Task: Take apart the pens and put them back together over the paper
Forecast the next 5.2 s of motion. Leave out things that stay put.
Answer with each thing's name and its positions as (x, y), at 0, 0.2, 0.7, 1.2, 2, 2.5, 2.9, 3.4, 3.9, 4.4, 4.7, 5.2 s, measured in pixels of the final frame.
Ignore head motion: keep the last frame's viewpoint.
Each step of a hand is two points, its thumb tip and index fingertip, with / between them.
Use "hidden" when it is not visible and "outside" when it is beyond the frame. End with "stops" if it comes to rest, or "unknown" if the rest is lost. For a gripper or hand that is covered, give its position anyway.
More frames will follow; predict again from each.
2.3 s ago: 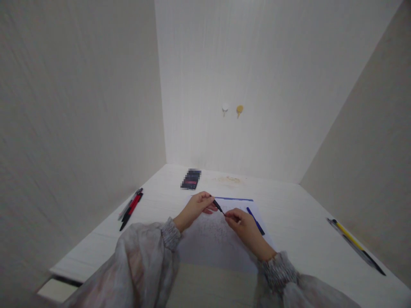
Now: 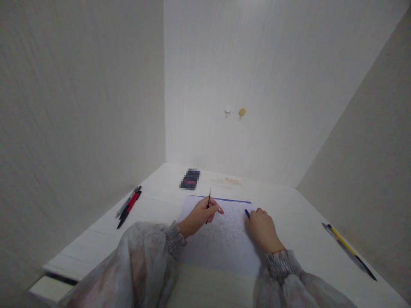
blue pen barrel: (249, 216) (243, 212) (228, 215) (228, 218) (235, 207) (224, 213) (227, 218) (231, 217) (229, 218) (229, 212) (230, 215) (230, 210)
black tip section of blue pen: (207, 210) (207, 205) (206, 203) (207, 206) (210, 210) (212, 213) (214, 214) (213, 213) (214, 214) (212, 210) stops
thin ink refill of blue pen: (209, 198) (209, 196) (207, 195) (209, 197) (217, 204) hidden hidden hidden hidden hidden hidden hidden
left hand: (220, 205)/(219, 209) (220, 205)/(219, 209) (219, 203)/(217, 209) (221, 207)/(216, 211) (215, 205)/(214, 206) (214, 217)/(218, 205) (212, 219)/(220, 210) (214, 218)/(218, 205) (216, 218)/(219, 206) stops
right hand: (250, 216)/(252, 219) (246, 215)/(244, 216) (231, 217)/(227, 217) (229, 220)/(225, 218) (237, 211)/(233, 208) (231, 217)/(225, 215) (228, 223)/(226, 213) (230, 218)/(229, 213) (237, 209)/(233, 208) (236, 211)/(237, 214) (238, 209)/(234, 211) (235, 212)/(235, 206)

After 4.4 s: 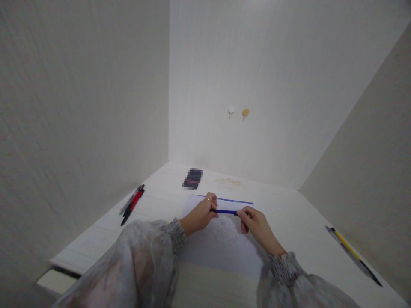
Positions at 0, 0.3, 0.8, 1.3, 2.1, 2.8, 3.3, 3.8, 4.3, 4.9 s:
blue pen barrel: (229, 212) (230, 216) (231, 210) (230, 212) (232, 211) (270, 220) (271, 219) (272, 214) (263, 208) (260, 209)
black tip section of blue pen: (213, 210) (213, 212) (213, 210) (213, 209) (215, 210) (258, 229) (258, 229) (254, 216) (249, 208) (249, 210)
left hand: (216, 215)/(218, 204) (217, 216)/(218, 204) (218, 215)/(217, 206) (218, 214)/(218, 206) (219, 213)/(218, 205) (213, 213)/(212, 207) (212, 216)/(211, 211) stops
right hand: (237, 212)/(238, 215) (239, 209)/(235, 212) (236, 212)/(236, 207) (235, 213)/(235, 209) (235, 207)/(233, 213) (284, 204)/(278, 204) (286, 203)/(276, 205) (284, 199)/(284, 211) (256, 202)/(254, 205) (255, 206)/(253, 213)

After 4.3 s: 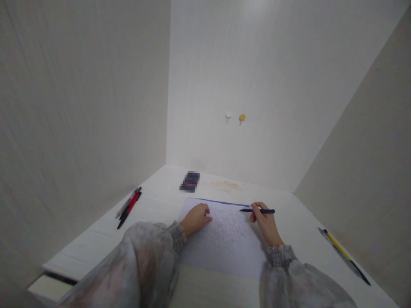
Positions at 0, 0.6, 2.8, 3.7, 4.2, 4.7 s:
blue pen barrel: (259, 210) (257, 212) (332, 256) stops
red pen barrel: (130, 209) (130, 209) (169, 193) (220, 218) (243, 209) (235, 211)
black tip section of red pen: hidden hidden hidden (229, 246) (223, 207) (215, 203)
left hand: (210, 219)/(209, 214) (210, 219)/(209, 214) (166, 197)/(167, 198) (218, 201)/(220, 208) (219, 205)/(219, 211) (212, 199)/(212, 202)
right hand: (252, 205)/(250, 207) (252, 208)/(249, 216) (291, 217)/(294, 222) (223, 222)/(219, 230) (234, 211)/(231, 205) (245, 206)/(238, 215)

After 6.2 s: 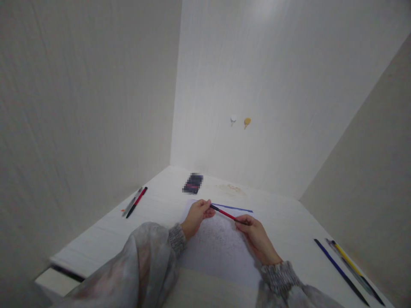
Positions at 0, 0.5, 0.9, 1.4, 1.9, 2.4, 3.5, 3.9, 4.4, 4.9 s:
red pen barrel: (230, 216) (230, 219) (231, 218) (241, 222) (242, 223) (246, 223) stops
black tip section of red pen: (214, 207) (211, 206) (207, 206) (206, 204) (202, 201) (200, 226) stops
thin ink refill of red pen: hidden hidden (216, 210) (212, 213) (215, 219) (215, 219) (227, 223) (223, 233) stops
left hand: (211, 200)/(210, 207) (210, 199)/(208, 206) (206, 198)/(204, 203) (209, 197)/(202, 201) (201, 191)/(198, 195) (204, 218)/(201, 215) (214, 223)/(213, 226) (215, 230)/(216, 233) (213, 228)/(216, 230) (194, 199)/(194, 200)
right hand: (236, 221)/(238, 221) (238, 218)/(238, 216) (236, 221)/(238, 222) (246, 221)/(246, 220) (246, 221)/(246, 220) (252, 226)/(253, 228) (233, 228)/(233, 235) (225, 224)/(229, 228) (232, 224)/(234, 227) (266, 217)/(264, 225)

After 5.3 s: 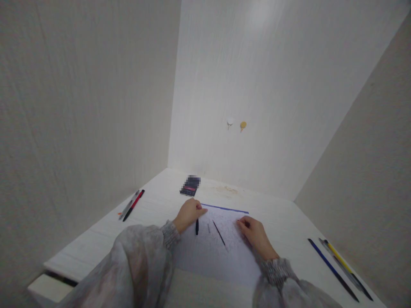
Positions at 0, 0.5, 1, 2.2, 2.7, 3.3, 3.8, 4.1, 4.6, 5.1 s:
black tip section of red pen: (197, 227) (197, 227) (197, 227) (197, 227) (196, 228) (206, 205) (207, 207) (220, 218) (211, 213) (209, 218)
thin ink refill of red pen: (220, 234) (218, 228) (217, 221) (219, 220) (220, 215) (214, 219) (216, 219) (227, 219) (219, 207) (215, 216)
left hand: (206, 210)/(201, 212) (212, 231)/(208, 227) (210, 205)/(210, 204) (219, 212)/(217, 207) (204, 223)/(197, 220) (206, 197)/(205, 203) (210, 199)/(207, 203) (218, 217)/(216, 217) (216, 215)/(219, 213) (221, 222)/(221, 219)
right hand: (240, 220)/(239, 227) (225, 235)/(225, 235) (224, 233)/(222, 234) (220, 225)/(220, 229) (223, 224)/(221, 226) (219, 231)/(219, 235) (223, 225)/(221, 229) (229, 218)/(229, 215) (232, 217)/(230, 218) (229, 225)/(226, 227)

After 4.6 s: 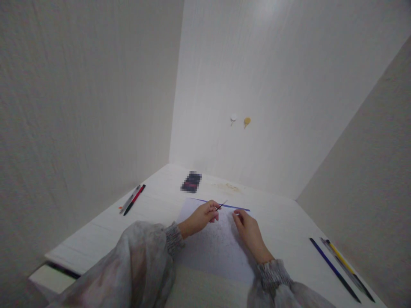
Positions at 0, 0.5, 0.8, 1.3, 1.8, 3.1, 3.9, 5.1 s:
red pen barrel: hidden hidden hidden (242, 223) (227, 220) (231, 216) (220, 217) (223, 217)
black tip section of red pen: (214, 210) (212, 215) (213, 217) (211, 211) (210, 209) (194, 209) (202, 202) (211, 201)
thin ink refill of red pen: (222, 204) (217, 213) (219, 213) (215, 207) (215, 204) (217, 211) hidden hidden
left hand: (218, 213)/(221, 210) (223, 220)/(223, 216) (225, 222)/(224, 218) (222, 214)/(221, 213) (222, 215)/(220, 213) (216, 213)/(215, 214) (218, 221)/(231, 213) (217, 202)/(220, 207)
right hand: (234, 215)/(232, 215) (231, 223)/(228, 225) (224, 216)/(224, 221) (246, 224)/(247, 226) (229, 223)/(227, 223) (232, 218)/(228, 216) (220, 221)/(217, 222) (221, 222)/(225, 219)

